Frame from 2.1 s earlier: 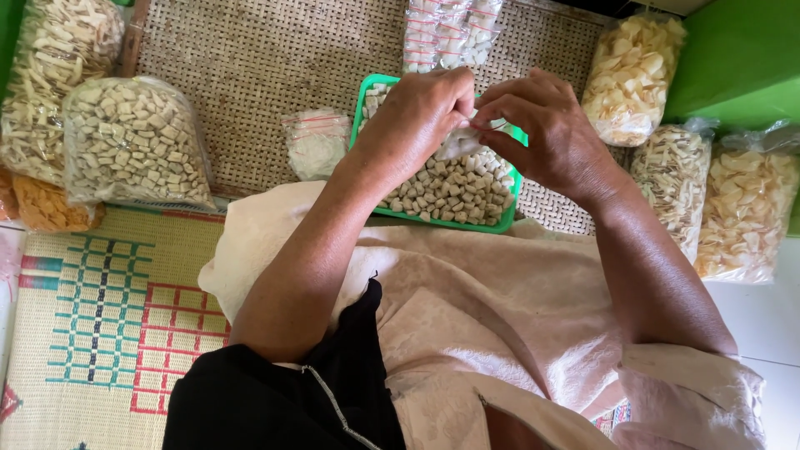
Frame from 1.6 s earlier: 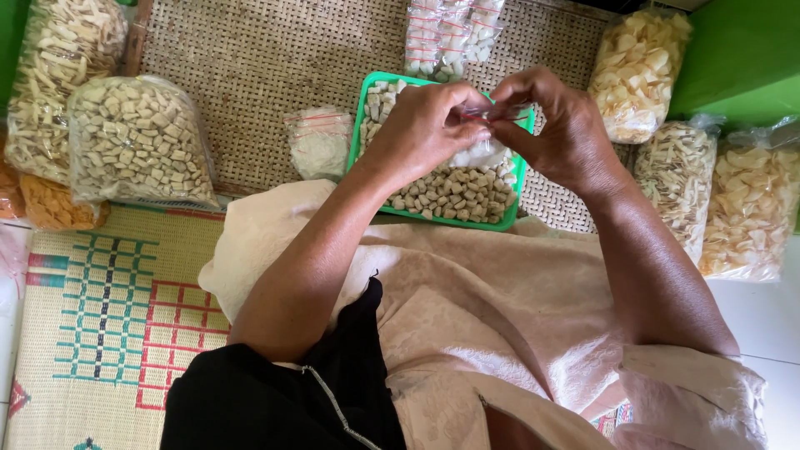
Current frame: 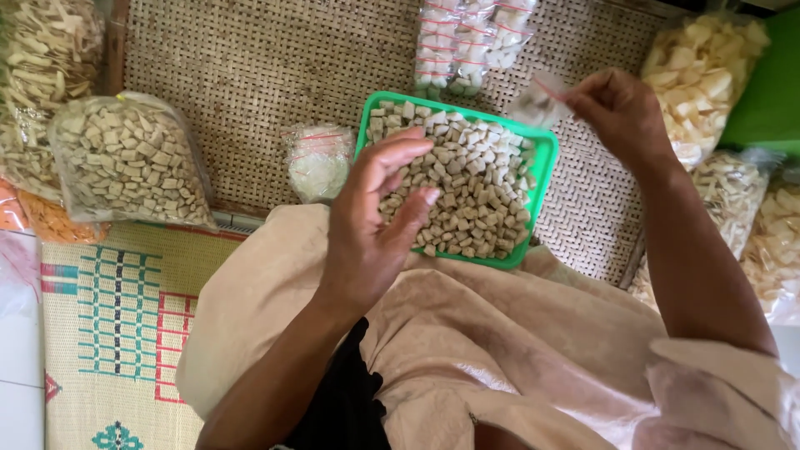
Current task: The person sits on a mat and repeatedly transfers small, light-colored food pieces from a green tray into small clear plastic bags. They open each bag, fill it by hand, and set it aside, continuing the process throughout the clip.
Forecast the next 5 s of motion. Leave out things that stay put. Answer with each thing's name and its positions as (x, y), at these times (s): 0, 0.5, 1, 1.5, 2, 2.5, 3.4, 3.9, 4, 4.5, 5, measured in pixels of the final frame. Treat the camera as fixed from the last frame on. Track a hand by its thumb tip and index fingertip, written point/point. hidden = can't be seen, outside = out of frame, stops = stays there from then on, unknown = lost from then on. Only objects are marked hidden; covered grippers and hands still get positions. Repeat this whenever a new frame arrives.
small clear zip bag with red stripe: (538, 104) (505, 70) (508, 56) (502, 56) stops
left hand: (432, 191)/(429, 150) (376, 142)/(371, 115) (325, 128)/(306, 97) (226, 111)/(211, 87) (308, 175)/(306, 151) (311, 158)/(310, 132) (324, 172)/(325, 169) (323, 160)/(328, 158) (322, 160)/(326, 155) (315, 153)/(291, 134) (309, 167)/(302, 144)
right hand: (564, 100)/(572, 103) (521, 59)/(527, 58) (527, 47)/(531, 34) (553, 135)/(549, 126) (654, 287)/(644, 257) (650, 265)/(637, 235) (637, 302)/(630, 269) (637, 313)/(629, 281) (635, 305)/(628, 276) (634, 285)/(625, 258) (634, 284)/(627, 254)

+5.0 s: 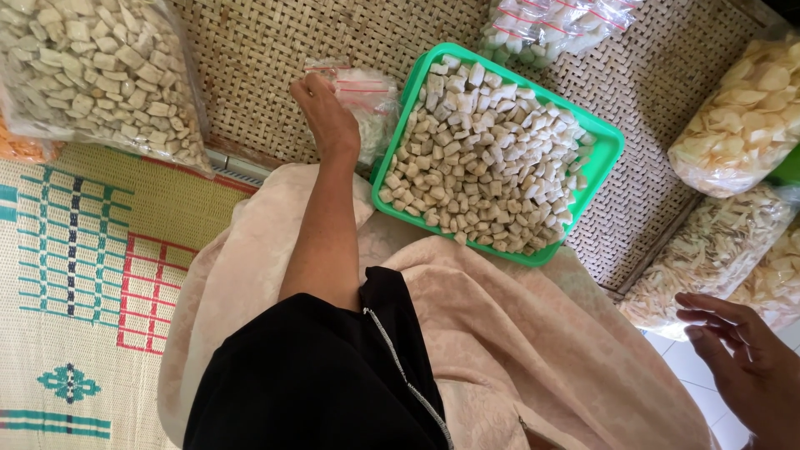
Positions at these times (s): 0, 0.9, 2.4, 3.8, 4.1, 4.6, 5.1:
small clear zip bag with red stripe: hidden (352, 116) (544, 236) (582, 286) (571, 284) (581, 265) (589, 245)
left hand: (331, 118)/(330, 90) (340, 123)/(345, 112) (528, 221)/(555, 188) (574, 263)/(631, 264) (564, 265)/(567, 274) (563, 238)/(562, 242) (518, 195)/(569, 225)
right hand: (694, 333)/(693, 300) (674, 355)/(672, 322) (560, 285)/(565, 286) (608, 297)/(606, 283) (591, 287)/(595, 277) (598, 283)/(607, 276) (548, 265)/(508, 241)

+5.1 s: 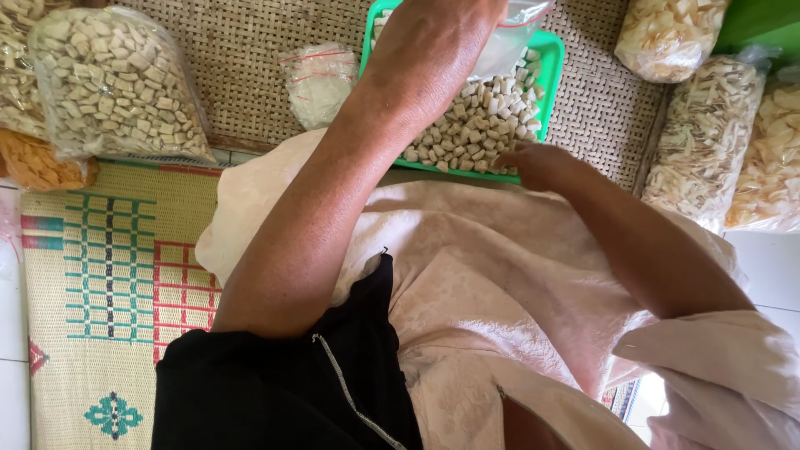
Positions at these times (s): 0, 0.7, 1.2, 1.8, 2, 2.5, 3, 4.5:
small clear zip bag with red stripe: (510, 40) (508, 34) (502, 23) (506, 28) (510, 29) (512, 38) (513, 68) (549, 49)
left hand: (438, 19)/(484, 21) (449, 40)/(474, 33) (460, 33)/(470, 23) (461, 38)/(473, 32) (459, 44)/(477, 31) (462, 47)/(483, 30) (465, 49)/(486, 61) (505, 24)/(522, 28)
right hand: (535, 171)/(493, 165) (521, 86)/(520, 93) (507, 81)/(509, 81) (503, 93)/(511, 85) (497, 92)/(518, 80) (497, 84)/(507, 77) (571, 17)/outside (529, 84)/(534, 73)

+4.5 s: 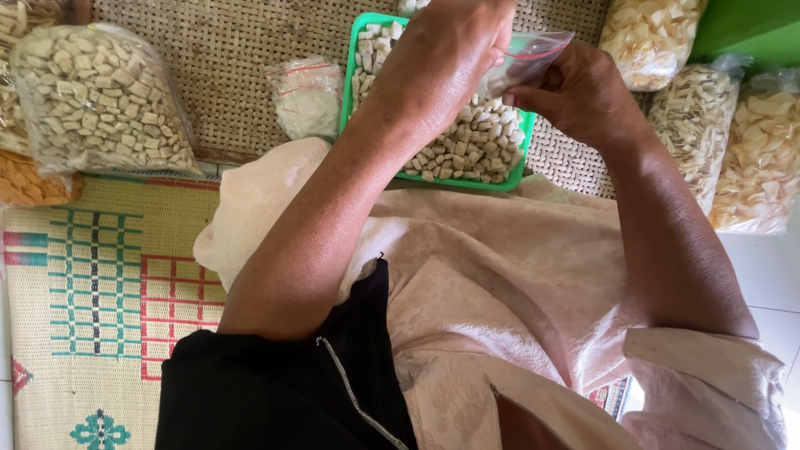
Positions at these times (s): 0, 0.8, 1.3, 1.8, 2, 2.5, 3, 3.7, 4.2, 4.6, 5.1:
small clear zip bag with red stripe: (521, 66) (489, 45) (488, 41) (485, 58) (483, 55) (483, 54) (484, 55) (487, 70) (480, 83) (481, 85) (490, 54)
small pale food piece: hidden hidden hidden hidden hidden hidden (479, 111) (505, 21) hidden hidden hidden
left hand: (476, 44)/(492, 48) (423, 34)/(450, 32) (422, 38)/(449, 39) (437, 44)/(450, 52) (426, 46)/(448, 51) (432, 45)/(449, 49) (429, 46)/(451, 52) (456, 44)/(462, 59) (453, 55)/(469, 53) (457, 57)/(465, 65) (487, 57)/(483, 21)
right hand: (505, 99)/(509, 88) (469, 123)/(463, 105) (473, 116)/(460, 107) (489, 114)/(468, 105) (489, 119)/(473, 105) (469, 130)/(470, 120) (482, 118)/(478, 110) (516, 25)/(530, 7) (489, 55)/(486, 55) (489, 88)/(485, 72) (492, 75)/(486, 61)

